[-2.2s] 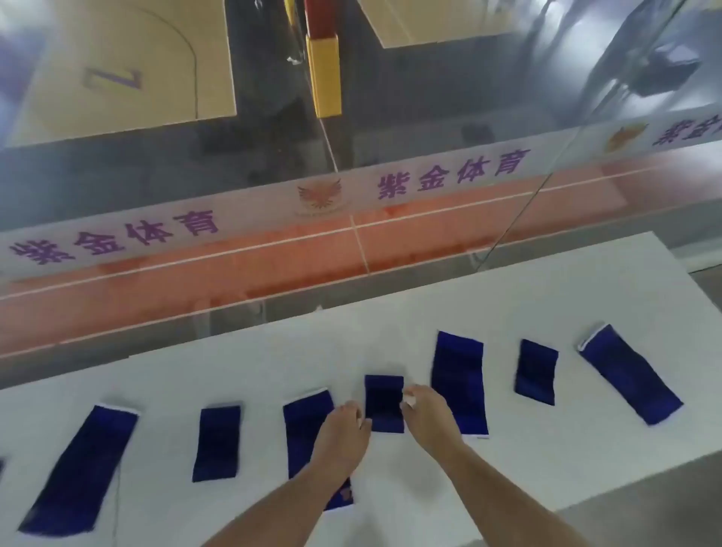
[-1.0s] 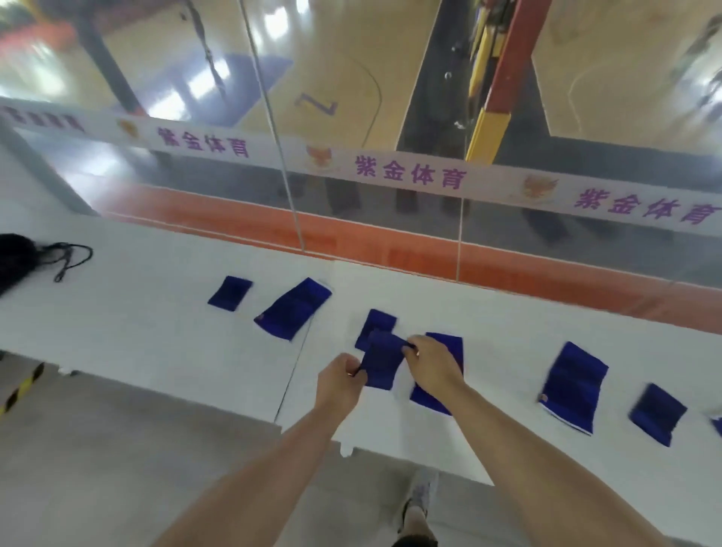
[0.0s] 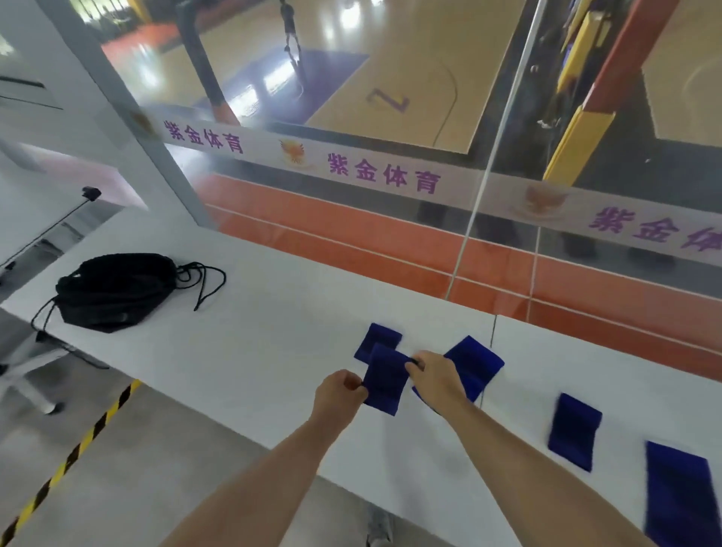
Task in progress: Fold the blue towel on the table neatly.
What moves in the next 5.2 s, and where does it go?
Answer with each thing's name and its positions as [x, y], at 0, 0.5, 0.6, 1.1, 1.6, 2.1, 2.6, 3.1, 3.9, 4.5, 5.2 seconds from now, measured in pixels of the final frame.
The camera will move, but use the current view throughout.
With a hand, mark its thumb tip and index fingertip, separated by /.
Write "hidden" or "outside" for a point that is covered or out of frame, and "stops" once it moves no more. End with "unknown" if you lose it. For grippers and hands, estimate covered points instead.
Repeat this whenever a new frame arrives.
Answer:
small blue cloth band: [386, 379] [378, 344] [376, 344] [377, 349] [312, 346] stops
left hand: [359, 393]/[363, 390] [356, 348]/[356, 348] [355, 349]/[354, 350] [360, 373]/[365, 358] [288, 367]/[298, 354] [381, 332]/[371, 342] [535, 409]/[537, 409] outside outside outside outside
right hand: [409, 362]/[411, 374] [398, 334]/[399, 338] [397, 335]/[396, 340] [393, 343]/[397, 337] [326, 344]/[329, 332] [435, 352]/[435, 360] [682, 491]/[686, 510] outside outside outside outside

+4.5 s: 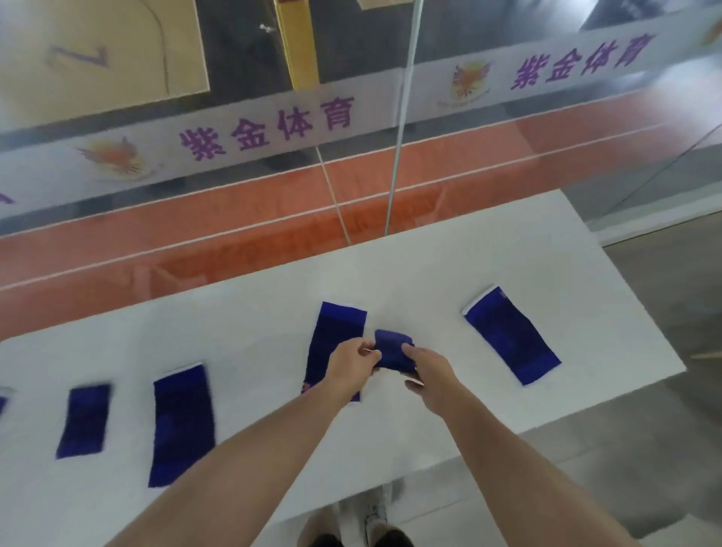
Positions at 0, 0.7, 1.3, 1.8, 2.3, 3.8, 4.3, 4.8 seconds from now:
small blue cloth band: [394, 351] [168, 413] [91, 419] [76, 420] [83, 419] outside outside outside
left hand: [378, 354]/[374, 348] [131, 458]/[134, 455] [44, 452]/[51, 450] [39, 453]/[47, 451] [62, 444]/[55, 440] outside outside outside
right hand: [400, 349]/[402, 353] [190, 387]/[192, 389] [105, 388]/[113, 389] [82, 392]/[91, 389] [89, 396]/[97, 381] outside outside [74, 457]/[82, 464]

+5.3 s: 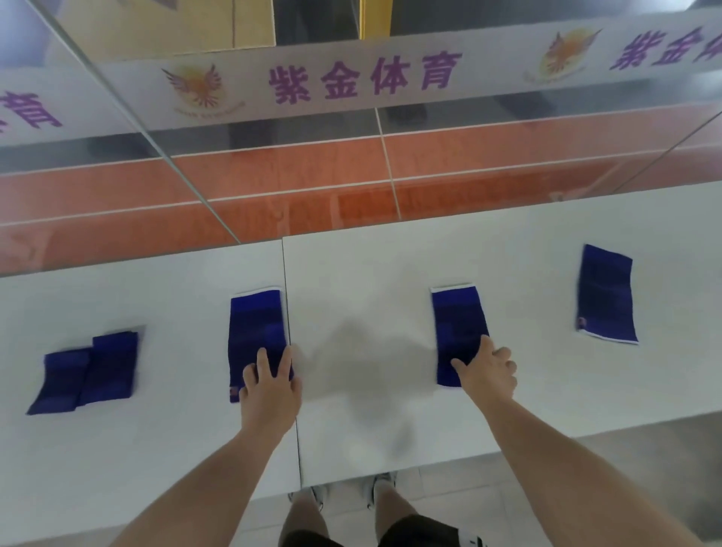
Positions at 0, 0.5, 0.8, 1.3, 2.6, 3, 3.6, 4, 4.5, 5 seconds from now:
long blue cloth with white trim: [461, 334] [362, 352] [358, 341] [301, 308] [255, 353] [243, 349] [241, 344] [243, 338] [248, 344] [256, 341]
long blue cloth with white trim: [257, 341] [222, 362] [222, 362] [222, 362] hidden hidden hidden hidden hidden hidden
left hand: [294, 377]/[283, 351] [300, 376]/[295, 340] [327, 342]/[338, 336] [250, 302]/[270, 300] [245, 412]/[242, 385] [201, 403]/[212, 391] [198, 392]/[204, 387] [201, 379]/[206, 378] [215, 396]/[215, 392] [227, 379]/[230, 369]
right hand: [457, 362]/[487, 341] [409, 349]/[394, 339] [388, 326]/[376, 331] [339, 307]/[337, 311] [285, 379]/[290, 377] [270, 319]/[274, 322] [278, 301]/[276, 304] [282, 290]/[276, 291] [286, 299]/[276, 292] [297, 304]/[300, 293]

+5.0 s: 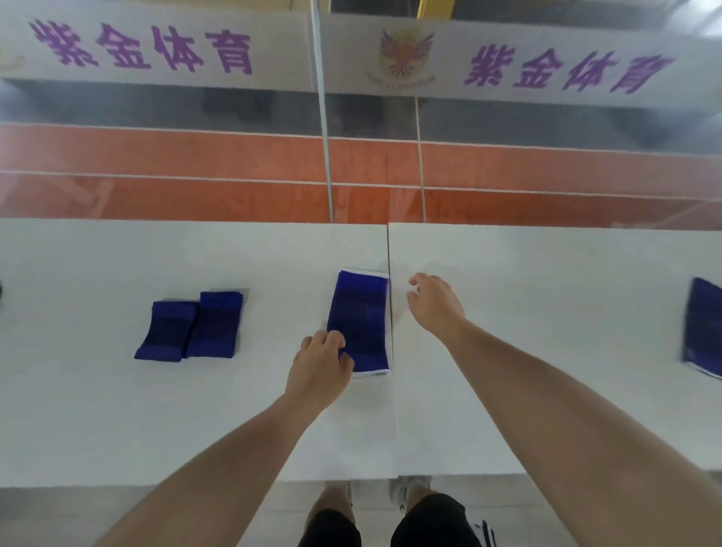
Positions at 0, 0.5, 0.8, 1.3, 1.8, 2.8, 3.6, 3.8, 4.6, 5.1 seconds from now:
long blue cloth with white trim: hidden outside outside outside outside outside outside [720, 332] [718, 336] outside
left hand: [341, 353]/[342, 344] [541, 359]/[538, 350] outside outside outside outside [721, 355]/[721, 357] [702, 352]/[701, 355] [704, 360]/[697, 365] [720, 367]/outside
right hand: [411, 291]/[411, 281] [621, 355]/[604, 343] outside outside outside outside outside outside outside outside

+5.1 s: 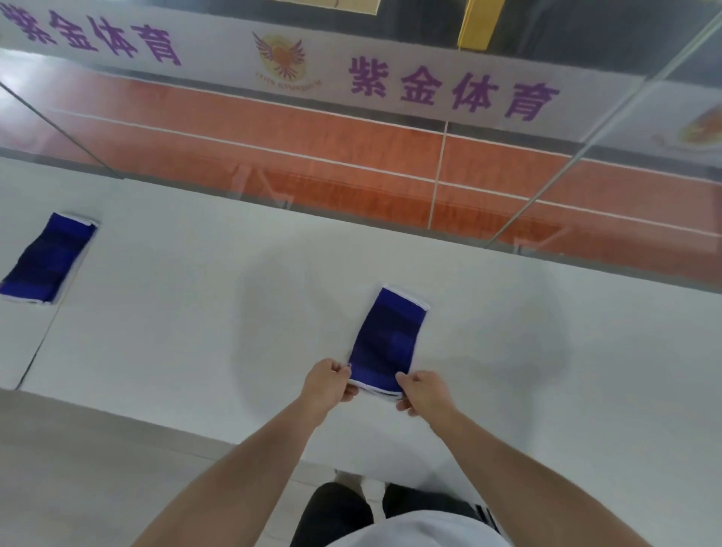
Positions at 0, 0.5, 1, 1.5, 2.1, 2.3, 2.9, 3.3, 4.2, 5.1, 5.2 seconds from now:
long blue cloth with white trim: [387, 341] [393, 345] [392, 343] [392, 343] [360, 347] [308, 356] outside outside outside outside outside
left hand: [347, 367]/[345, 376] [363, 381]/[358, 391] [357, 372]/[357, 381] [363, 379]/[356, 373] [322, 375]/[322, 372] [257, 374]/[257, 375] outside outside outside outside/[3, 239] outside/[12, 244]
right hand: [399, 378]/[400, 393] [418, 379]/[423, 389] [416, 386]/[416, 392] [423, 317]/[428, 307] [399, 307]/[397, 306] [343, 321]/[337, 306] [32, 339]/[34, 327] outside [5, 210]/[8, 199] [7, 272]/[45, 251] [12, 278]/[52, 256]

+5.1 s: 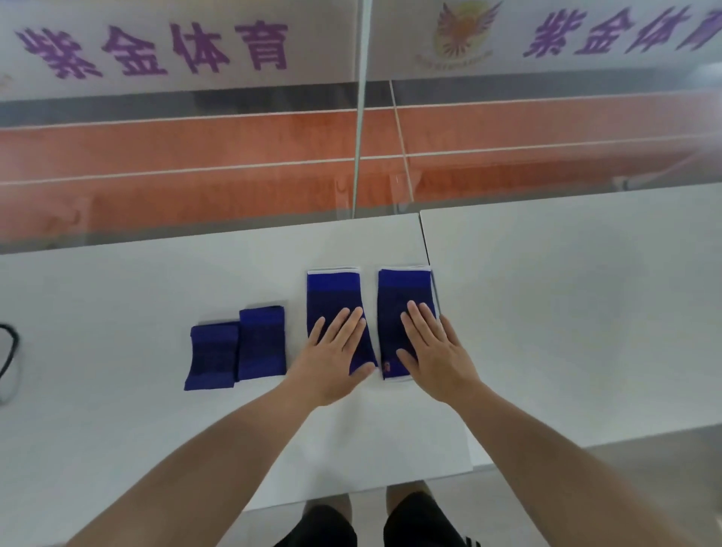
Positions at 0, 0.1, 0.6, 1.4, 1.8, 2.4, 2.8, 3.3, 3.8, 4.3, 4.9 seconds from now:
long blue cloth with white trim: [406, 319] [406, 319] [406, 319] [418, 318] [406, 307] [401, 303] [403, 309] [409, 310] [409, 312] stops
long blue cloth with white trim: [336, 318] [336, 318] [336, 318] [336, 318] [336, 318] [336, 318] [336, 318] [336, 318] [336, 318] [336, 318] [334, 348]
left hand: [371, 361]/[359, 316] [376, 362]/[361, 318] [401, 377]/[397, 361] [400, 335]/[403, 340] [384, 308]/[383, 320] [393, 316]/[384, 296] [389, 299]/[387, 288] [410, 310]/[404, 288] [406, 323]/[393, 287] [344, 389]/[343, 344] [327, 414]/[334, 372]
right hand: [402, 349]/[409, 313] [402, 353]/[410, 316] [430, 383]/[424, 353] [450, 356]/[450, 325] [437, 304]/[436, 303] [418, 295]/[420, 292] [422, 296]/[423, 294] [425, 297]/[431, 300] [428, 321]/[421, 295] [399, 358]/[387, 338] [364, 387]/[357, 356]

